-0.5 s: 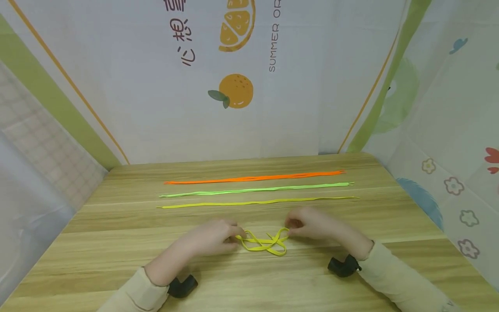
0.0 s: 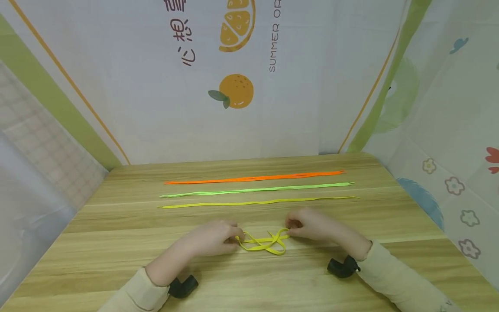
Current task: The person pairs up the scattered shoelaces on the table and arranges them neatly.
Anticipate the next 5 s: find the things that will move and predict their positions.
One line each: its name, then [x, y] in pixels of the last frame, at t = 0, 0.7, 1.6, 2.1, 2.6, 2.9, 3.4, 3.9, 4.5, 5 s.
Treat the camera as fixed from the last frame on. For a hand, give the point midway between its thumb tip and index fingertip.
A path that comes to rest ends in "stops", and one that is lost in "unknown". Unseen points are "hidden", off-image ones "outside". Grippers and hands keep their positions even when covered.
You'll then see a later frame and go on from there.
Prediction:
yellow shoelace: [264, 243] [263, 239] [264, 235] [264, 230] [264, 223] [264, 220] [263, 216] [263, 209] [263, 204] [264, 201]
left hand: [237, 245] [229, 249] [224, 243] [220, 237] [215, 231] [213, 230] [207, 226] [197, 219] [185, 215] [178, 213]
right hand: [284, 233] [289, 234] [295, 231] [296, 230] [302, 223] [307, 220] [310, 216] [320, 209] [330, 203] [345, 197]

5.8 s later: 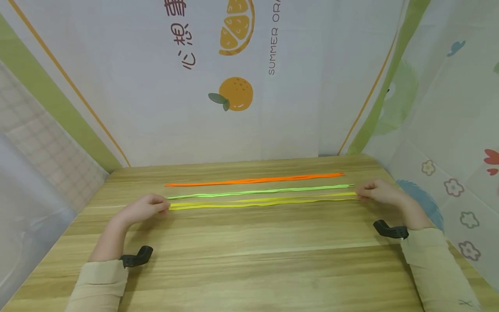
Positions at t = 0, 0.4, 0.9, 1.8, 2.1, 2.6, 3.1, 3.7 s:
left hand: [164, 209] [159, 209] [152, 211] [154, 211] [153, 212] stops

